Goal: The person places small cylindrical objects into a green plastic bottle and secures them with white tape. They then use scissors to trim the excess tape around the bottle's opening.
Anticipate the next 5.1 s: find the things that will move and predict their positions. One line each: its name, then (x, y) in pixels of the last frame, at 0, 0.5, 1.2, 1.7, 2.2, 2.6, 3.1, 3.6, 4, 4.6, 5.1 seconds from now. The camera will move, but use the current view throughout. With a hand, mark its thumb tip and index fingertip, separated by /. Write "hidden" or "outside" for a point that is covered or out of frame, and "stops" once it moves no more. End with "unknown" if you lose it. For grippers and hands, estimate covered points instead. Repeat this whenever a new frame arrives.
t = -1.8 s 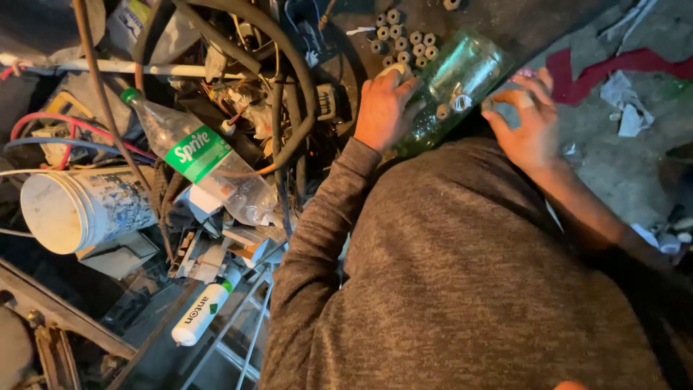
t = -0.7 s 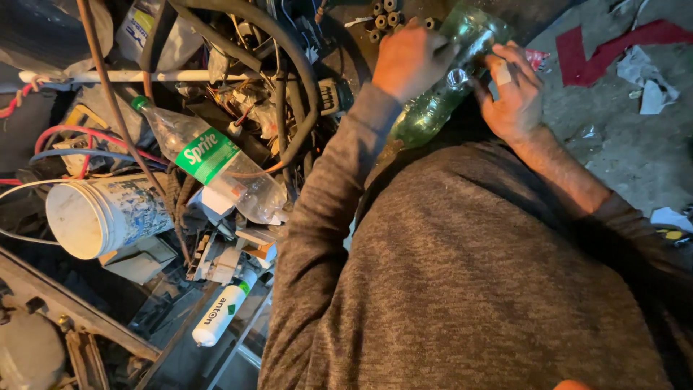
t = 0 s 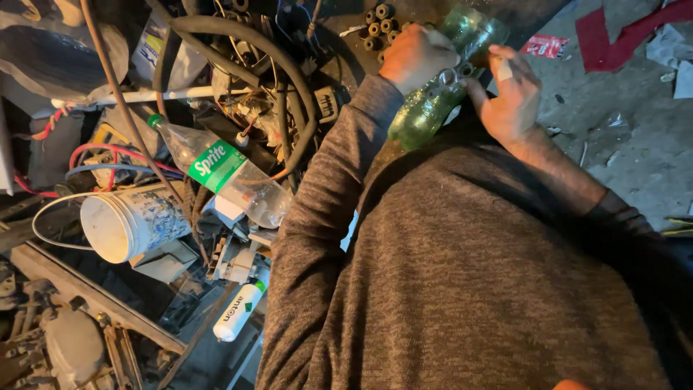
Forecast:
green plastic bottle with top cut off: (446, 78) (446, 79) (449, 78) (448, 78) (446, 80) (448, 76) (450, 75) (452, 79) (435, 39) stops
roll of whitish tape: hidden hidden hidden hidden hidden hidden hidden hidden (431, 47) (439, 65) (451, 80)
small cylindrical metal nut: hidden (467, 66) (467, 61) (463, 53) (457, 54) (457, 54) (460, 60) (466, 62) hidden hidden hidden
left hand: (455, 60)/(449, 50) (453, 55)/(456, 50) (465, 52)/(464, 45) (458, 42)/(452, 32) (447, 37)/(443, 28) (453, 40)/(449, 33) (462, 46)/(454, 39) (465, 48)/(447, 35) (423, 41)/outside (437, 80)/(453, 42) (449, 96)/(460, 58)
right hand: (467, 82)/(490, 58) (471, 76)/(481, 60) (471, 72)/(490, 56) (469, 70)/(493, 46) (470, 67)/(480, 53) (470, 64)/(481, 54) (471, 62)/(485, 56) (481, 65)/(494, 58) (503, 43)/(509, 48) (491, 51)/(498, 36) (497, 74)/(492, 41)

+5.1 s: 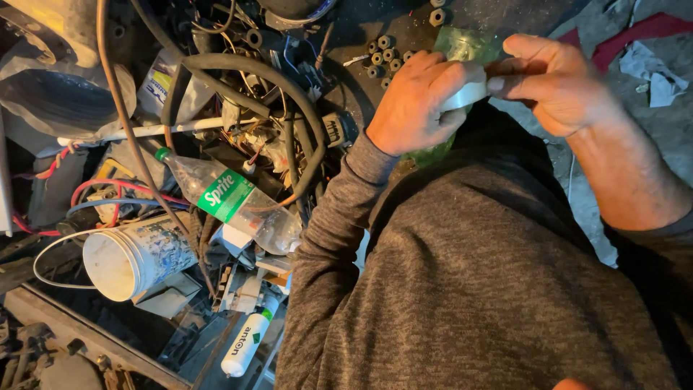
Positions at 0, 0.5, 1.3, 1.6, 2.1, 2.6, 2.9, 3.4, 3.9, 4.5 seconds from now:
roll of whitish tape: (462, 94) (444, 97) (442, 126) (427, 135) (419, 173) (418, 190) (422, 190) stops
left hand: (463, 109)/(476, 72) (430, 93)/(440, 65) (436, 99)/(444, 96) (421, 105)/(431, 102) (421, 140)/(424, 140) (417, 154)/(426, 155) (421, 154)/(429, 155) (425, 153)/(433, 154) stops
right hand: (502, 87)/(495, 57) (499, 90)/(513, 50) (465, 114)/(466, 99) (456, 144)/(444, 111) (436, 166)/(430, 163) (436, 196)/(426, 182) (444, 190)/(437, 182) (444, 195)/(441, 183) (439, 203)/(440, 196) (444, 196)/(442, 191)

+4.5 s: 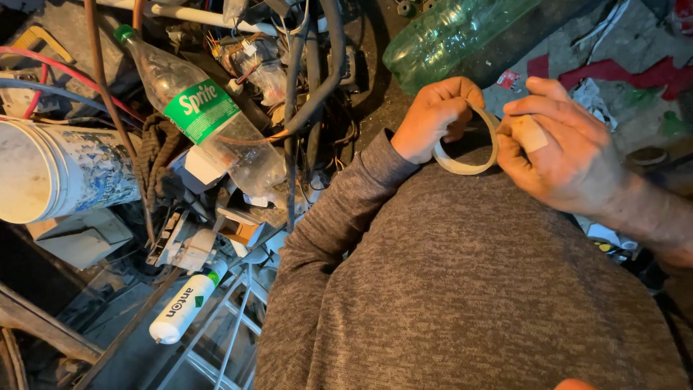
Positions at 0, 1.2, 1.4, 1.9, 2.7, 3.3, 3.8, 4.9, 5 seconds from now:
green plastic bottle with top cut off: (458, 32) (458, 32) (458, 32) (458, 32) (464, 48) (494, 74) (516, 60) (486, 60) (491, 64)
roll of whitish tape: (466, 140) (471, 144) (461, 151) (460, 100) hidden hidden hidden hidden hidden
left hand: (465, 110)/(474, 110) (475, 136)/(493, 128) (484, 150)/(499, 133) (486, 71)/(490, 81) (406, 5)/(399, 13) (434, 22)/(428, 33) (434, 27)/(431, 40) (455, 38)/(448, 48) (471, 26)/(461, 39)
right hand: (502, 138)/(509, 127) (526, 89)/(536, 78) (527, 62)/(535, 54) (552, 25)/(569, 17) (525, 1)/outside (569, 22)/(550, 13) (546, 2)/outside outside outside

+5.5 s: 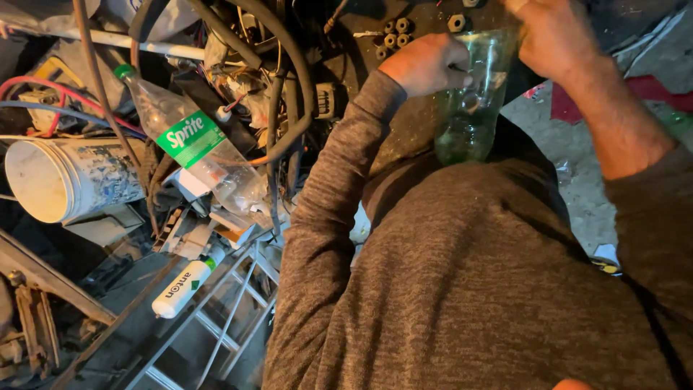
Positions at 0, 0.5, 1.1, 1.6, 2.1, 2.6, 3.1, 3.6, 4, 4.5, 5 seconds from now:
roll of whitish tape: hidden hidden hidden (419, 103) (420, 99) hidden hidden hidden (433, 73) stops
left hand: (468, 83)/(461, 73) (476, 80)/(464, 70) (477, 91)/(440, 72) (456, 84)/(426, 62) (453, 73)/(421, 72) (471, 70)/(422, 72) (464, 76)/(423, 70) (469, 72)/(426, 56) (451, 89)/(437, 71) (448, 79)/(432, 67) (449, 80)/(408, 70)
right hand: (521, 37)/(509, 24) (496, 76)/(511, 55) (499, 82)/(502, 57) (499, 73)/(507, 64) (506, 68)/(514, 62) (499, 68)/(518, 58) (505, 67)/(521, 46) (494, 63)/(508, 35) (501, 68)/(524, 29) (588, 18)/(599, 12) unknown

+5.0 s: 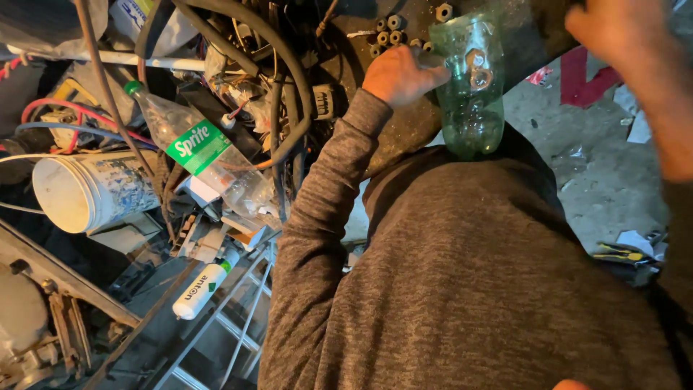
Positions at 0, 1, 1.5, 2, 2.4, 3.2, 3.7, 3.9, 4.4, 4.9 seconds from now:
green plastic bottle with top cut off: (470, 87) (474, 88) (468, 91) (468, 89) (464, 87) (455, 85) (456, 80) (456, 84) (459, 81) (460, 79)
roll of whitish tape: (427, 63) (427, 72) (425, 74) (425, 76) (423, 66) (408, 72) (404, 73) (399, 74) (396, 74) (394, 72)
black-handled scissors: hidden (469, 176) (427, 197) (438, 202) (482, 51) (470, 25) (497, 92) (489, 223) (507, 191) (445, 242)
small cylindrical metal nut: (476, 60) (487, 66) (477, 71) (475, 65) hidden hidden (461, 60) (455, 63) (460, 59) (467, 52)
left hand: (445, 71)/(405, 64) (452, 64)/(410, 81) (450, 66)/(413, 76) (446, 73)/(407, 76) (438, 83)/(427, 58) (419, 82)/(397, 85) (418, 82)/(402, 84) (416, 82)/(398, 82) (418, 73)/(391, 84) (416, 74)/(391, 83)

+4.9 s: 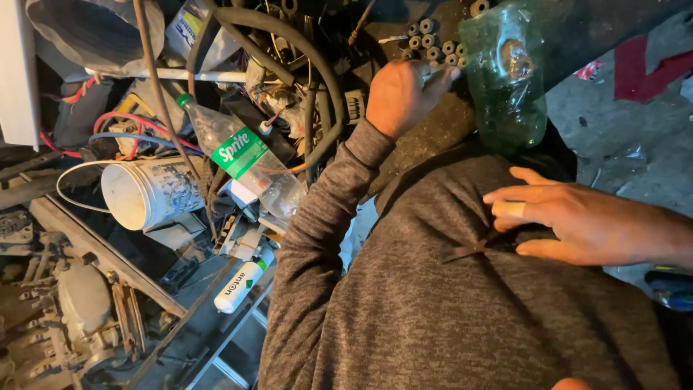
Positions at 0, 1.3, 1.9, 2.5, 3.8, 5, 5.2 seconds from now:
green plastic bottle with top cut off: (505, 78) (495, 77) (490, 67) stops
roll of whitish tape: (433, 75) (429, 86) (420, 90) (440, 130) (395, 90) (407, 89) (402, 96)
black-handled scissors: (487, 247) (493, 119) (491, 113) (497, 105) hidden hidden hidden
small cylindrical metal nut: (513, 51) (493, 67) (485, 61) (485, 61) (485, 61) hidden hidden
left hand: (456, 76)/(430, 86) (451, 86)/(424, 97) (441, 92)/(408, 112) (465, 105)/(477, 77) (345, 68)/(372, 38) (351, 66)/(386, 54) (354, 67)/(389, 56)
right hand: (521, 253)/(499, 226) (500, 125)/(502, 135) (505, 128)/(502, 128) (517, 130)/(499, 126) (586, 1)/outside (436, 88)/(437, 74) (434, 85)/(438, 73)

